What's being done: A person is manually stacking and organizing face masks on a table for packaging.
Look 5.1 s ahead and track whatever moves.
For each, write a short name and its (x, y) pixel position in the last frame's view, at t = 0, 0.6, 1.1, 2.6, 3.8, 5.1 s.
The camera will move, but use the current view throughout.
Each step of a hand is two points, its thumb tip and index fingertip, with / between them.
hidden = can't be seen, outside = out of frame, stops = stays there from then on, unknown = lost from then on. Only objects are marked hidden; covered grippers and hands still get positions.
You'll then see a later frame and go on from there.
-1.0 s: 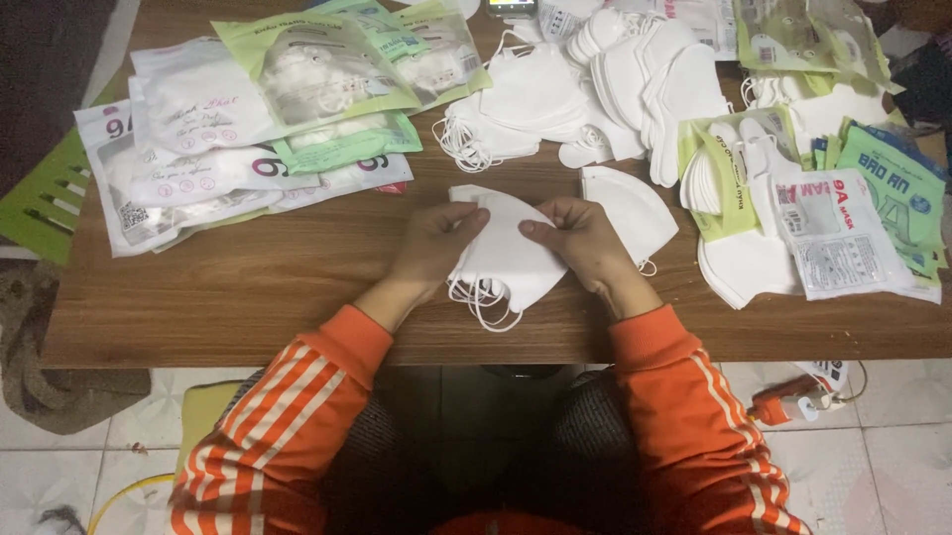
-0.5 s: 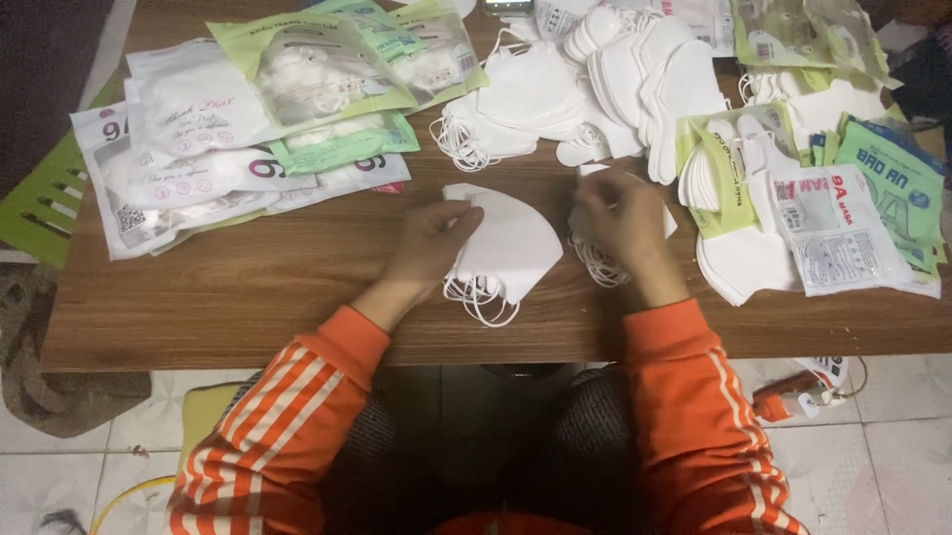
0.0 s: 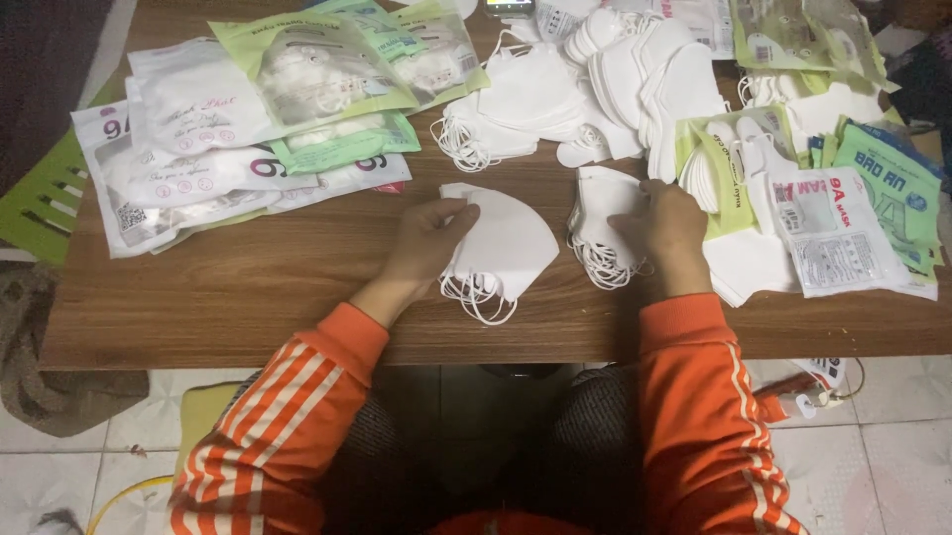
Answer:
stack of white face masks: (500, 244) (478, 246) (497, 250) (491, 242) (493, 252) (485, 235)
white folded face mask: (616, 208) (534, 238) (513, 241) (498, 235) hidden hidden
white folded face mask: hidden (634, 206) (634, 206) (607, 201) (508, 243) (488, 227)
white folded face mask: hidden hidden hidden hidden (628, 207) (591, 213)
right hand: (619, 221)/(643, 189) (546, 215)/(550, 203) (522, 215)/(528, 211) (621, 190)/(632, 178) (518, 223)/(523, 214) (605, 190)/(607, 179)

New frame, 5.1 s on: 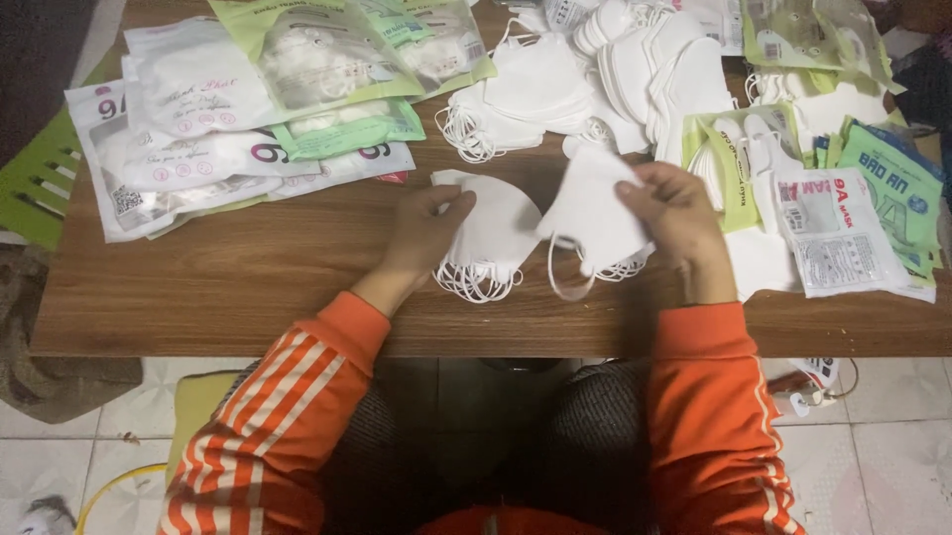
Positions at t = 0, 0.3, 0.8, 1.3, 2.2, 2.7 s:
white folded face mask: (598, 211) (527, 234) (514, 236) (510, 230) stops
right hand: (613, 188)/(615, 177) (536, 210)/(538, 207) (523, 214)/(525, 212) (582, 190)/(587, 180) (613, 217)/(640, 187) (633, 199)/(653, 181)

